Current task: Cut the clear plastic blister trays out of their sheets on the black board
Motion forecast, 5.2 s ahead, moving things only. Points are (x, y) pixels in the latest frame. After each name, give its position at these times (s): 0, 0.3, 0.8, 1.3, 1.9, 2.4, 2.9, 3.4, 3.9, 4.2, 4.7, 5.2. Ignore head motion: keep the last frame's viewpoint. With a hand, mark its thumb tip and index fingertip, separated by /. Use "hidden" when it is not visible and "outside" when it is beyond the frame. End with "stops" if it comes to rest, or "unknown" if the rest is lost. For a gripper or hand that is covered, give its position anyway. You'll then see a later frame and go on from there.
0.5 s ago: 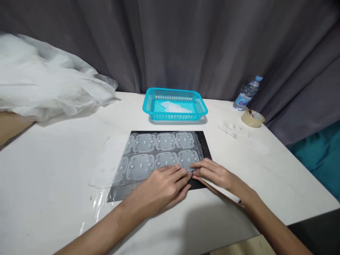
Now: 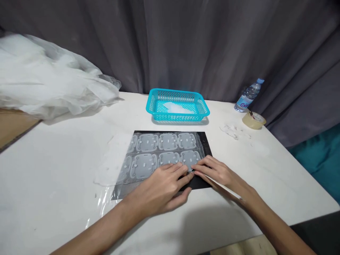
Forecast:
white craft knife: (219, 185) (218, 173) (220, 161) (222, 166) (221, 177) (205, 184) (204, 184) (202, 181) (201, 173) (200, 171) (207, 184) (213, 191)
left hand: (189, 187)/(194, 176) (188, 187)/(194, 178) (186, 185)/(195, 176) (183, 179)/(196, 176) (181, 179)/(195, 174) (181, 179)/(193, 175) (180, 180)/(188, 180) (183, 172)/(192, 168) (188, 178)/(188, 178) (187, 177)/(187, 179) (178, 174)/(185, 173) (182, 176)/(187, 176)
right hand: (199, 175)/(191, 169) (199, 169)/(191, 169) (196, 159)/(193, 164) (199, 164)/(194, 165) (199, 171)/(192, 169) (200, 169)/(192, 163) (195, 168)/(192, 170) (194, 166)/(192, 167) (194, 162)/(195, 167) (195, 160)/(195, 164) (198, 167)/(194, 167) (201, 169)/(197, 169)

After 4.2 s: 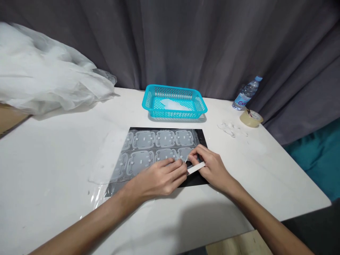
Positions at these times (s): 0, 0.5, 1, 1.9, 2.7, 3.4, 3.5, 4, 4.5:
white craft knife: (197, 168) (203, 180) (209, 188) (209, 187) (209, 173) (195, 181) (197, 180) (216, 146) (200, 160)
clear plastic blister tray sheet: (146, 154) (146, 154) (148, 157) (151, 159) stops
left hand: (183, 174)/(183, 176) (173, 171)/(181, 170) (177, 173)/(183, 173) (185, 177)/(191, 173) (182, 177)/(187, 174) (179, 168)/(186, 162) (179, 171)/(187, 166) (179, 177)/(185, 180) (185, 163)/(192, 149)
right hand: (191, 157)/(191, 162) (194, 164)/(191, 164) (197, 166)/(193, 166) (199, 163)/(196, 166) (200, 154)/(200, 159) (192, 163)/(189, 163) (193, 163)/(188, 164) (210, 141)/(209, 144) (196, 149)/(196, 144)

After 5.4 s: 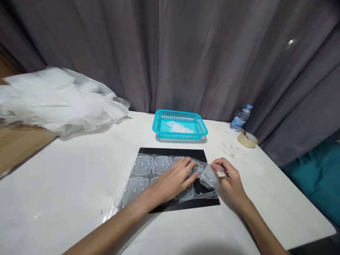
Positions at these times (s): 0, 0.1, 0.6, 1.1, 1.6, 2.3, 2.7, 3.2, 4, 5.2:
white craft knife: (220, 174) (221, 179) (220, 173) (224, 172) (227, 170) (215, 177) (217, 173) (220, 176) (222, 176) (223, 164)
clear plastic blister tray sheet: (161, 178) (162, 177) (164, 176) (166, 176) (167, 176) (165, 177) (166, 176) (169, 176) (171, 176) (169, 173)
left hand: (199, 175)/(200, 169) (205, 176)/(207, 169) (205, 181)/(206, 183) (207, 179)/(208, 182) (207, 177)/(207, 180) (201, 176)/(199, 175) (203, 172)/(199, 171) (208, 181)/(209, 180) (205, 184)/(206, 176) (194, 191)/(196, 164)
right hand: (213, 166)/(212, 169) (213, 167)/(212, 170) (213, 165)/(211, 170) (215, 165)/(215, 171) (215, 165)/(214, 168) (206, 180)/(206, 178) (212, 174)/(212, 177) (215, 176)/(216, 178) (217, 175)/(218, 178) (222, 166)/(217, 166)

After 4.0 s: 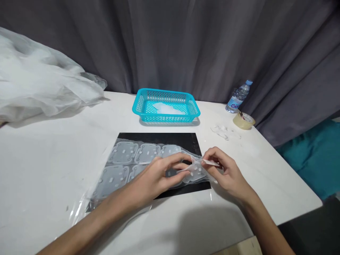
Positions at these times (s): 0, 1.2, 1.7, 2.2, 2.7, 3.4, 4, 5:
white craft knife: (211, 163) (213, 149) (217, 161) (200, 161) (199, 168) (201, 167) (201, 168) (205, 180)
clear plastic blister tray sheet: (147, 166) (150, 162) (150, 161) stops
left hand: (189, 173)/(192, 164) (179, 181)/(182, 150) (165, 184)/(172, 167) (164, 183)/(170, 170) (165, 189)/(174, 187) (165, 195)/(178, 187) (164, 196)/(178, 186) (166, 198)/(181, 184)
right hand: (204, 162)/(206, 165) (212, 151)/(207, 152) (200, 149)/(190, 157) (178, 172)/(182, 172) (181, 179)/(180, 182) (182, 176)/(180, 178) (182, 178)/(181, 181) (184, 183)/(173, 184)

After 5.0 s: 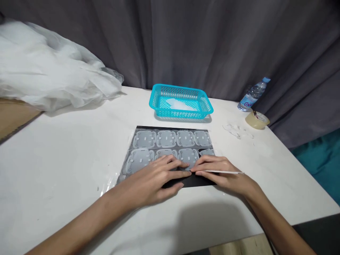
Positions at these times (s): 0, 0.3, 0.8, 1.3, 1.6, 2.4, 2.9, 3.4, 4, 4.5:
white craft knife: (220, 172) (224, 173) (221, 181) (229, 180) (223, 183) (220, 175) (220, 168) (219, 167) (221, 138) (222, 146)
left hand: (181, 185)/(195, 174) (179, 182)/(194, 175) (180, 183)/(194, 177) (180, 182)/(196, 175) (180, 182)/(196, 175) (179, 180)/(194, 173) (176, 179)/(193, 172) (182, 170)/(187, 167) (177, 169)/(185, 167) (183, 153)/(183, 142)
right hand: (199, 173)/(189, 174) (204, 174)/(196, 178) (201, 179)/(188, 173) (209, 176)/(197, 174) (205, 179)/(191, 174) (200, 167)/(189, 157) (197, 164)/(187, 159) (196, 163)/(186, 158) (200, 136)/(195, 134) (202, 146)/(195, 143)

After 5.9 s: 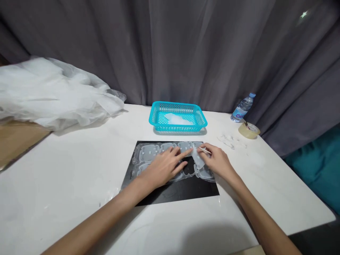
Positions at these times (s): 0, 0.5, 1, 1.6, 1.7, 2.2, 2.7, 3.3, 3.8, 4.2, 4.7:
white craft knife: (205, 150) (198, 151) (206, 153) (208, 155) (210, 155) (208, 162) (206, 159) (201, 170) (207, 150) (196, 154) (195, 151)
left hand: (186, 163)/(192, 152) (192, 164)/(197, 156) (193, 165)/(198, 154) (195, 171)/(198, 152) (194, 170)/(200, 166) (199, 162)/(197, 166) (200, 161)/(199, 165) (182, 139)/(181, 145) (194, 153)/(195, 146) (192, 151)/(190, 153) (194, 150)/(191, 152)
right hand: (199, 152)/(198, 153) (196, 153)/(195, 154) (202, 155)/(205, 161) (199, 156)/(199, 157) (202, 158)/(206, 164) (201, 169)/(204, 171) (203, 166)/(206, 168) (207, 176)/(208, 178) (199, 153)/(202, 155) (193, 156)/(192, 157) (192, 154)/(193, 158)

